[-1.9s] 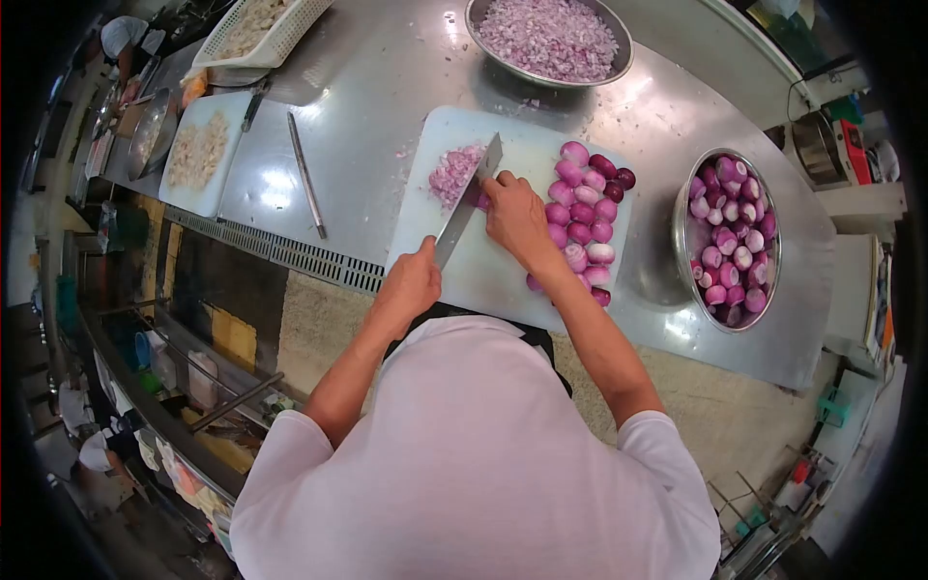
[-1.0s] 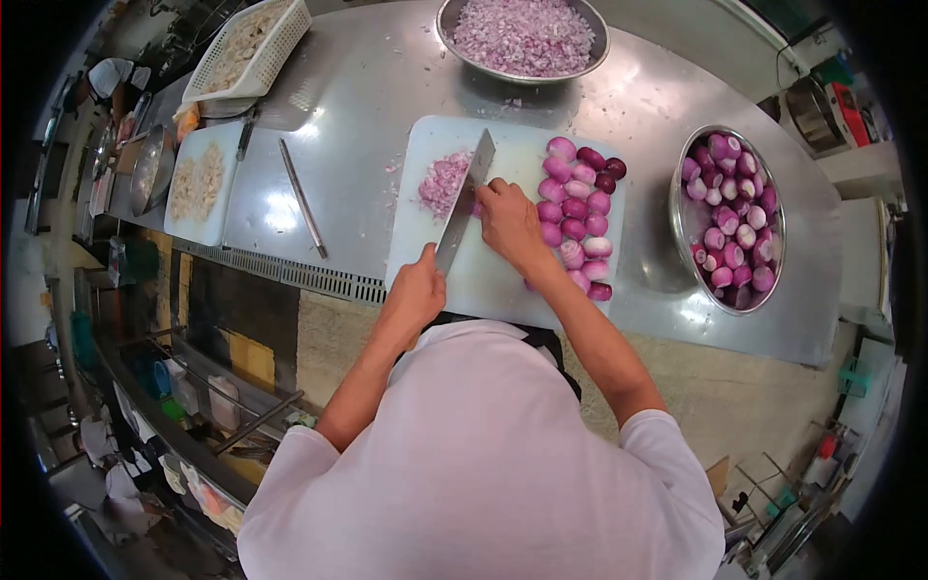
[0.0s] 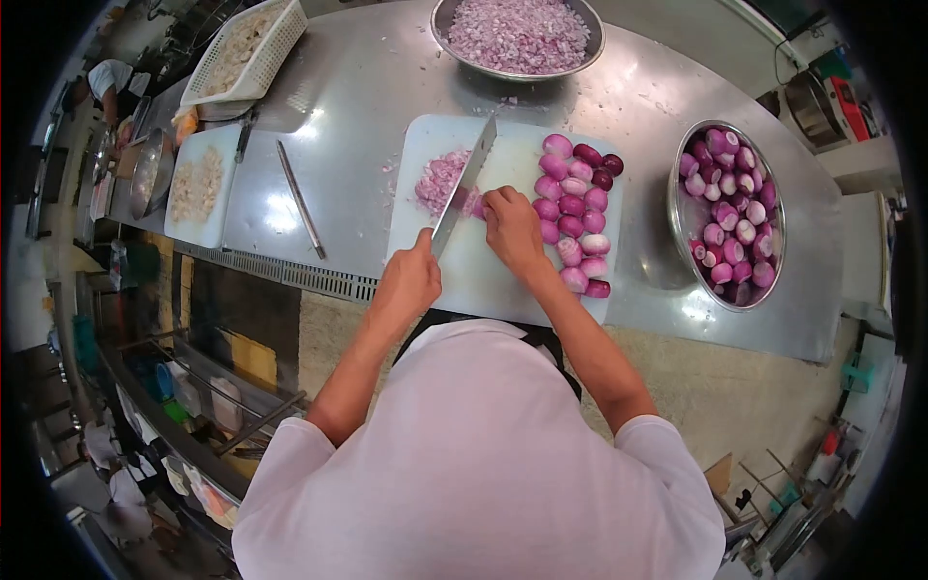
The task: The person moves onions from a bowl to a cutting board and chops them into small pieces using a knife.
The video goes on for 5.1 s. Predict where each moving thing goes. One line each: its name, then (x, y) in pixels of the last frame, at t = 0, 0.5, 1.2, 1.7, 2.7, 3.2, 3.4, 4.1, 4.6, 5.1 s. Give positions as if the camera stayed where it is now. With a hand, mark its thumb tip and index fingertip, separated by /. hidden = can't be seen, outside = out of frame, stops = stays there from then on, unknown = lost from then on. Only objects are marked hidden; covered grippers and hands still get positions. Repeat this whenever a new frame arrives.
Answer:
large kitchen knife: (465, 186) (474, 195) (480, 194) (481, 195) (480, 186) (489, 177) (489, 176) (479, 173) (488, 168) (498, 166)
left hand: (430, 257)/(429, 234) (431, 271)/(434, 245) (437, 265)/(439, 239) (438, 265)/(439, 243) (448, 253)/(444, 229) (455, 244)/(451, 232) (454, 243)/(450, 229) (448, 242)/(444, 228) (458, 233)/(455, 223) (470, 230)/(468, 223)

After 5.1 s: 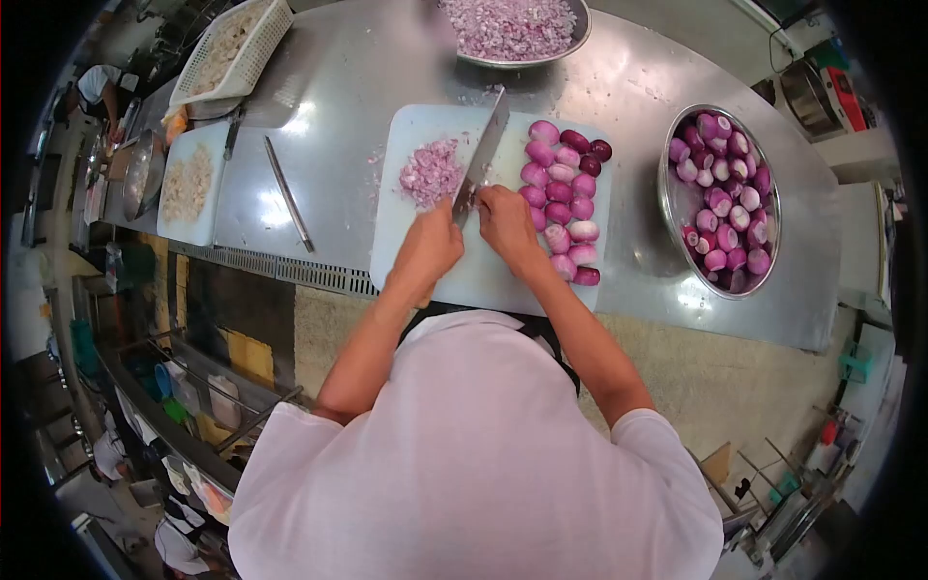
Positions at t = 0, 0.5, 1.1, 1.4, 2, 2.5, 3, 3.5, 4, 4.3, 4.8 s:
large kitchen knife: (481, 154) (487, 143) (462, 218) (420, 175) (437, 177) (443, 171) (454, 164) (466, 169) (470, 174) (473, 174) (476, 180)
peeled red onion half: hidden (521, 266) (500, 266) (461, 208) (453, 193) (458, 192) (461, 195) stops
left hand: (455, 219)/(453, 211) (462, 208)/(456, 197) (426, 276)/(422, 258) (395, 242)/(389, 224) (416, 246)/(410, 222) (421, 236)/(412, 223) (429, 235)/(422, 214) (424, 246)/(425, 230) (425, 249)/(426, 231) (427, 253)/(427, 231) (426, 258)/(428, 242)
right hand: (488, 201)/(482, 197) (515, 205)/(511, 200) (512, 271)/(507, 258) (472, 211)/(467, 199) (470, 187)/(461, 183) (469, 190)/(462, 183) (475, 192)/(465, 185) (474, 196)/(470, 191) (474, 199)/(471, 192) (479, 200)/(474, 194) (480, 204)/(477, 198)

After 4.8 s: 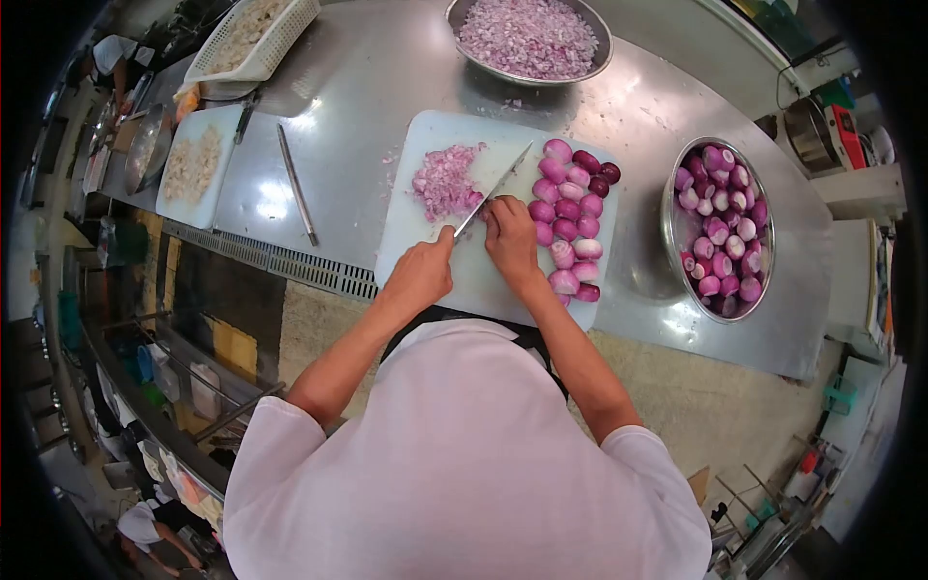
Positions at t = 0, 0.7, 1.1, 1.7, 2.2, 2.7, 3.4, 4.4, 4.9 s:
large kitchen knife: (492, 190) (484, 186) (488, 179) (489, 175) (479, 174) (490, 171) (500, 166) (505, 168) (455, 176)
peeled red onion half: (542, 232) (542, 232) (542, 232) (542, 232) (542, 232) (542, 232) (542, 232) (530, 230) (488, 223)
left hand: (435, 262)/(439, 246) (434, 255)/(436, 229) (446, 246)/(446, 227) (452, 245)/(449, 224) (440, 243)/(440, 221) (451, 238)/(452, 218) (462, 230)/(462, 214) (473, 234)/(470, 217) (429, 241)/(425, 222)
right hand: (492, 214)/(490, 208) (494, 207)/(487, 201) (495, 207)/(489, 202) (493, 207)/(489, 204) (492, 215)/(486, 211) (492, 214)/(487, 210) (493, 216)/(488, 213) (536, 218)/(532, 208) (501, 228)/(498, 217)

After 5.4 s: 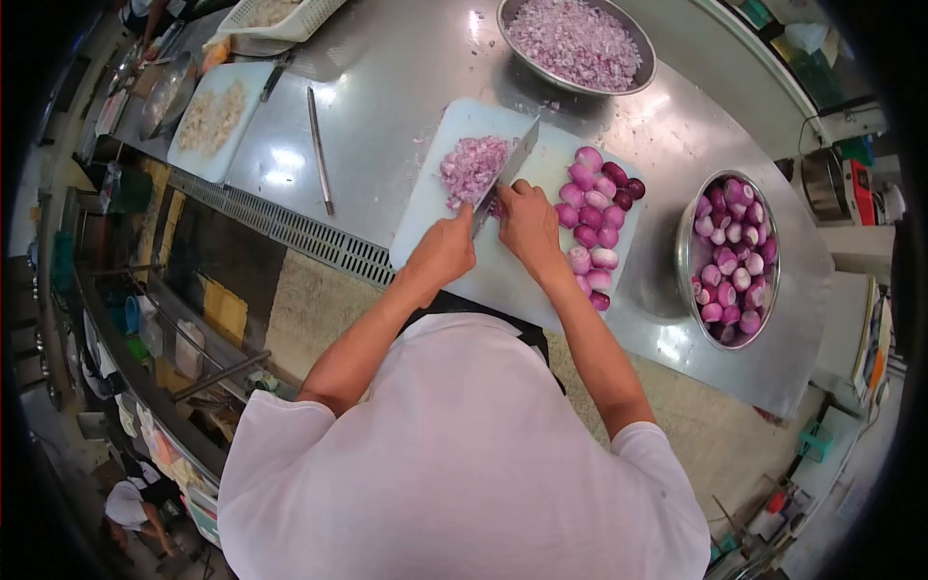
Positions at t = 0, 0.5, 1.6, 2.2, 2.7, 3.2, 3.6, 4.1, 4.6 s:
large kitchen knife: (506, 173) (515, 167) (525, 162) (536, 174) (538, 172) (541, 175) (542, 180) (531, 175) (543, 171)
peeled red onion half: (496, 204) (499, 207) (506, 211) stops
left hand: (462, 240)/(460, 218) (473, 227)/(472, 206) (488, 222)/(487, 203) (478, 237)/(484, 212) (482, 237)/(485, 220) (483, 245)/(486, 225) (488, 241)/(492, 218) (479, 233)/(484, 213) (490, 234)/(495, 217)
right hand: (512, 207)/(504, 196) (515, 208)/(508, 199) (520, 210)/(514, 201) (523, 212)/(520, 207) stops

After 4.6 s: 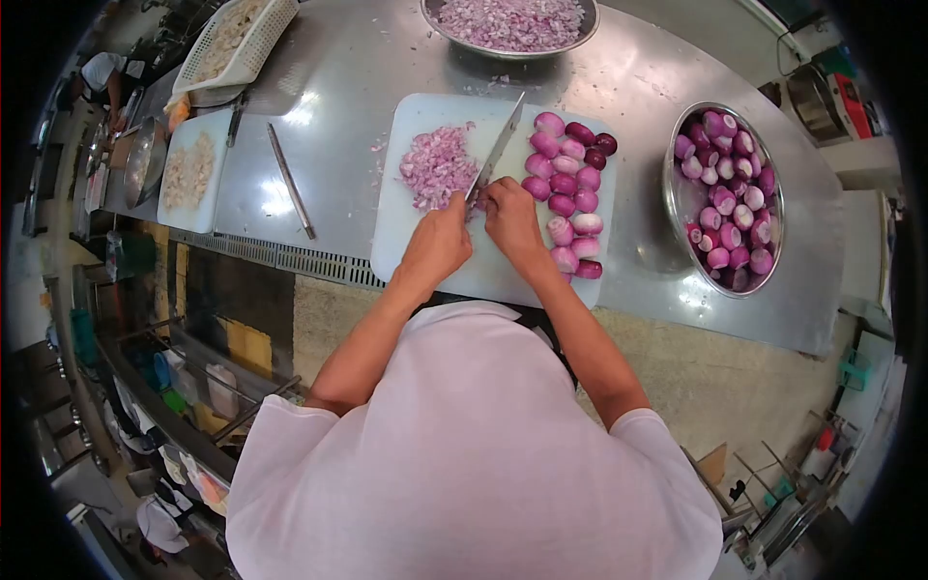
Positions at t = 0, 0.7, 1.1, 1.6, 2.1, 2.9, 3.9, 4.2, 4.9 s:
large kitchen knife: (496, 149) (482, 150) (488, 152) (496, 149) (501, 147) (503, 146) (465, 168) (469, 166) (479, 155)
peeled red onion half: (535, 187) (535, 187) (535, 187) (535, 187) (535, 187) (531, 187) (480, 192) stops
left hand: (457, 225)/(458, 207) (445, 232)/(442, 207) (453, 221)/(451, 203) (464, 219)/(462, 202) (471, 216)/(468, 202) (480, 219)/(472, 198) (446, 241)/(442, 224) (448, 237)/(442, 221) (455, 231)/(448, 214)
right hand: (494, 198)/(488, 193) (492, 201)/(487, 196) (491, 203)/(487, 199) (497, 203)/(492, 200) (500, 205)/(497, 204) (545, 186)/(541, 180) (492, 188)/(483, 180) (492, 187)/(484, 180) (499, 191)/(491, 185)

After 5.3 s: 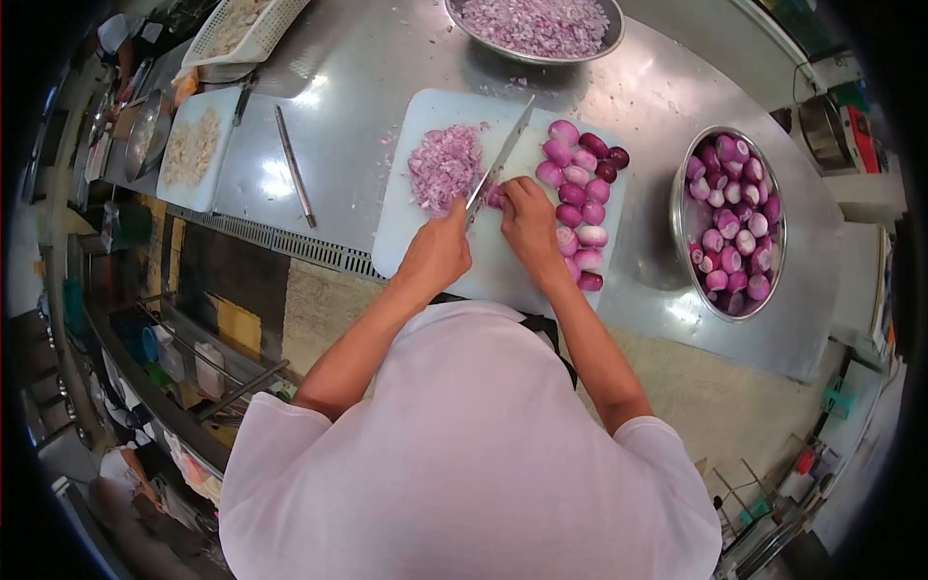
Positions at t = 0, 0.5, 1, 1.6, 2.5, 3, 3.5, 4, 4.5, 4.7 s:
large kitchen knife: (500, 157) (507, 164) (508, 168) (501, 157) (514, 157) (499, 154) (512, 155) (521, 154) (507, 176) (469, 161)
peeled red onion half: (550, 174) (550, 174) (550, 174) (550, 174) (550, 174) (550, 174) (550, 174) (550, 174) (548, 172) (515, 183)
left hand: (455, 235)/(455, 212) (456, 241)/(458, 216) (459, 240)/(460, 217) (454, 234)/(454, 205) (475, 225)/(472, 211) (463, 224)/(459, 201) (473, 227)/(471, 210) (483, 220)/(481, 202) (474, 240)/(468, 224) (441, 232)/(435, 212)
right hand: (509, 197)/(506, 193) (508, 194)/(504, 189) (510, 195)/(507, 193) (512, 201)/(507, 196) (513, 197)/(508, 193) (506, 203)/(501, 197) (506, 204)/(504, 199) (515, 209)/(511, 207) (558, 176)/(553, 161) (532, 184)/(520, 173)

